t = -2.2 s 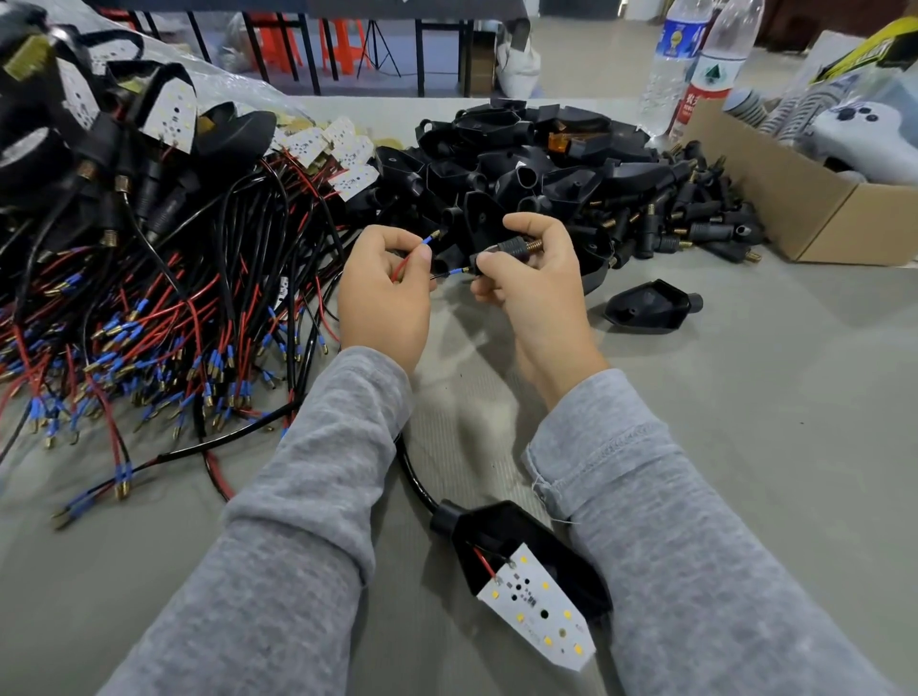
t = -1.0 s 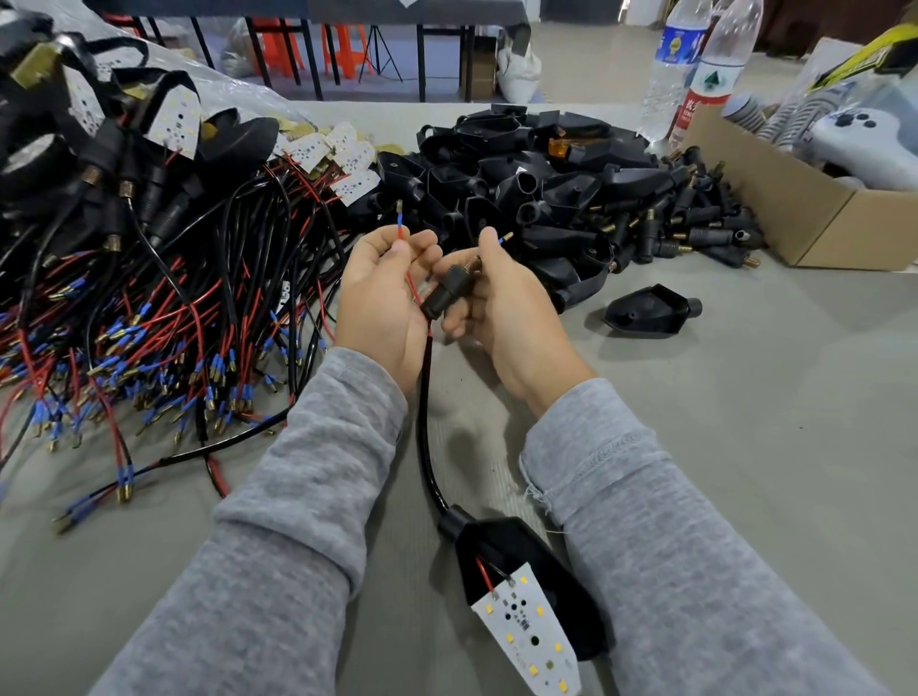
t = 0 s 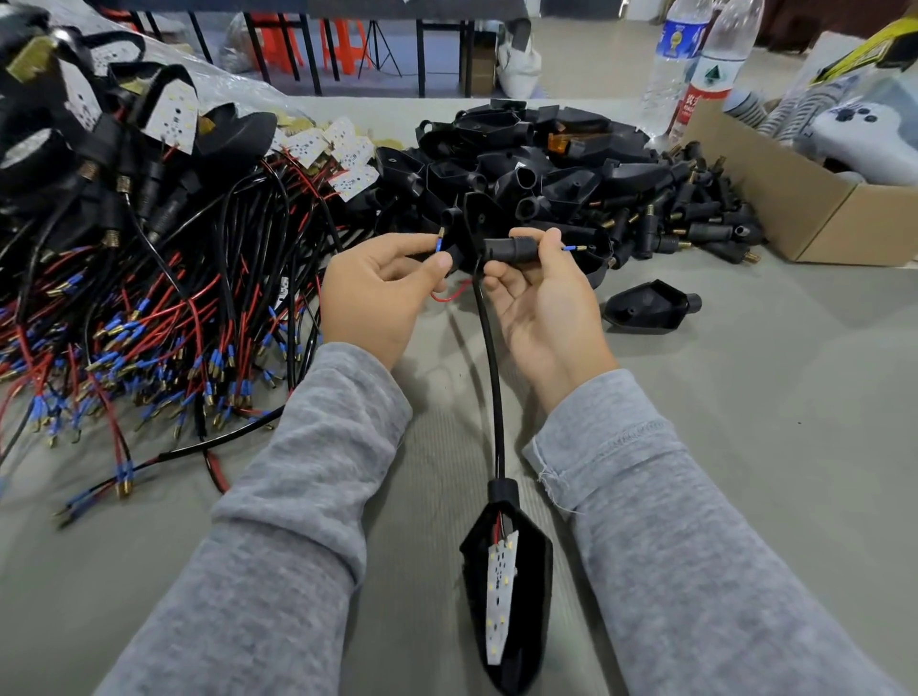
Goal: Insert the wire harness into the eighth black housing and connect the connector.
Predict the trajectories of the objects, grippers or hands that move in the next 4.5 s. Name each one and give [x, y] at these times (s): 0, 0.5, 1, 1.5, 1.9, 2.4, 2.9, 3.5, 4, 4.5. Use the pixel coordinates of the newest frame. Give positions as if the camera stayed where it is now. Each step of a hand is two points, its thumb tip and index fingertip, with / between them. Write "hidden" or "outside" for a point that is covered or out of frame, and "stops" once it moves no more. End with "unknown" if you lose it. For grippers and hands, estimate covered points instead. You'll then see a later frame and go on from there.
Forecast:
black lamp housing with LED board and wire harness: [506, 588] [510, 589] [512, 591] [512, 593] [513, 599] [510, 599] [511, 599] [517, 597] [519, 604] [524, 604]
black cylindrical connector with brass thread: [511, 250] [501, 253] [497, 258] [498, 261] [496, 264] [499, 263] [492, 254] [497, 249] [495, 253] [501, 247]
left hand: [441, 253]/[442, 241] [455, 272]/[462, 272] [460, 273]/[469, 270] [452, 270]/[459, 275] [460, 271]/[468, 273] [463, 272]/[469, 277] [442, 256]/[445, 264] [446, 269]/[456, 265] [455, 268]/[468, 266] [457, 268]/[443, 256]
right hand: [550, 233]/[509, 235] [541, 228]/[502, 238] [537, 229]/[497, 241] [540, 228]/[501, 246] [531, 232]/[493, 251] [533, 229]/[494, 247] [490, 239]/[490, 237] [489, 241]/[495, 235] [484, 243]/[488, 239] [490, 238]/[497, 237]

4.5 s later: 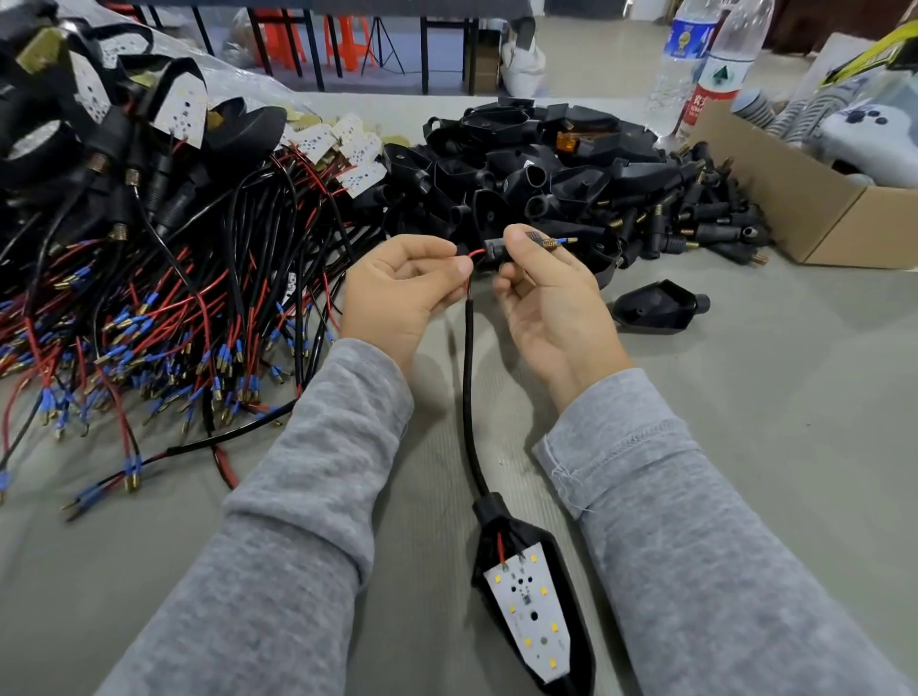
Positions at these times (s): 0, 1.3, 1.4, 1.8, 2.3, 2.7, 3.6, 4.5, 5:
black lamp housing with LED board and wire harness: [531, 603] [529, 603] [528, 603] [515, 582] [503, 566] [492, 552] [427, 508] [429, 495] [431, 487]
black cylindrical connector with brass thread: [511, 245] [502, 261] [503, 261] [515, 254] [506, 257] [503, 257] [522, 255] [473, 262] [481, 278]
left hand: [466, 265]/[453, 254] [482, 281]/[461, 263] [478, 268]/[471, 265] [479, 286]/[496, 296] [488, 278]/[489, 291] [482, 271]/[479, 285] [475, 272]/[485, 301] [443, 229]/[483, 266] [475, 262]/[485, 270]
right hand: [499, 236]/[507, 235] [495, 242]/[487, 256] [498, 238]/[488, 252] [515, 228]/[508, 247] [500, 236]/[496, 253] [495, 238]/[495, 256] [515, 227]/[516, 257] [453, 246]/[442, 271] [509, 228]/[484, 233]

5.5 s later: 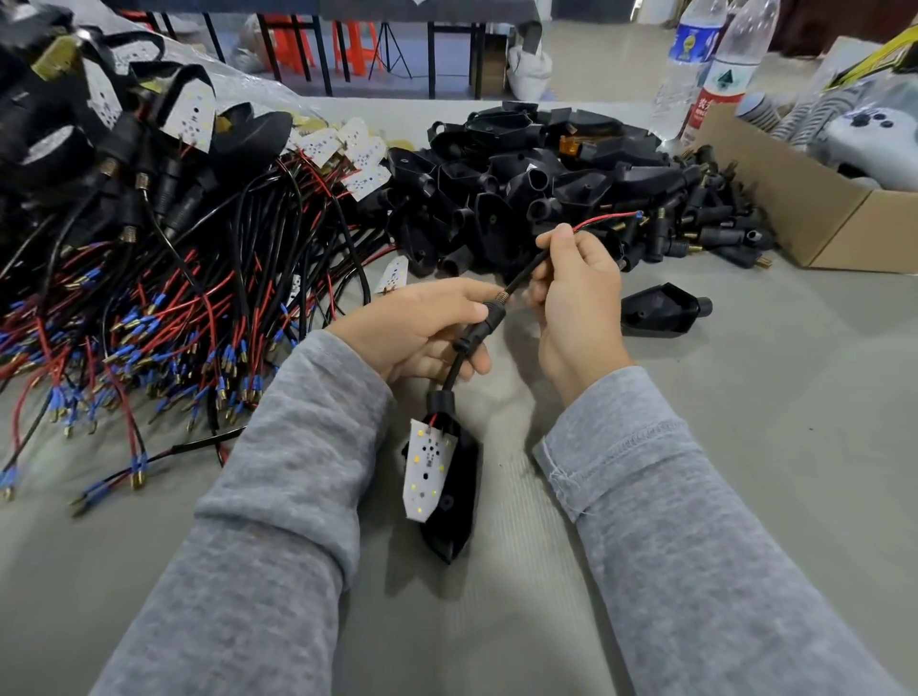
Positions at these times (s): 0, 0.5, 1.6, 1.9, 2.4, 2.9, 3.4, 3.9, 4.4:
black lamp housing with LED board and wire harness: [440, 481] [457, 445] [429, 295] [431, 290] [426, 285] [441, 285] [450, 280] [390, 253] [370, 248]
black cylindrical connector with brass thread: [479, 329] [479, 342] [509, 252] [513, 243] [508, 243] [528, 242] [541, 242] [480, 254] [467, 232]
left hand: [482, 307]/[510, 301] [464, 326]/[498, 327] [435, 256]/[464, 261] [416, 253]/[441, 252] [417, 252]/[440, 244] [437, 261]/[441, 254] [435, 262]/[432, 250] [372, 224]/[388, 247] [336, 233]/[379, 253]
right hand: [560, 231]/[536, 249] [582, 227]/[564, 236] [564, 221]/[548, 230] [480, 242]/[487, 242] [454, 268]/[486, 246] [468, 268]/[512, 228] [485, 267]/[524, 223] [510, 259]/[486, 302] [566, 242]/[547, 243]

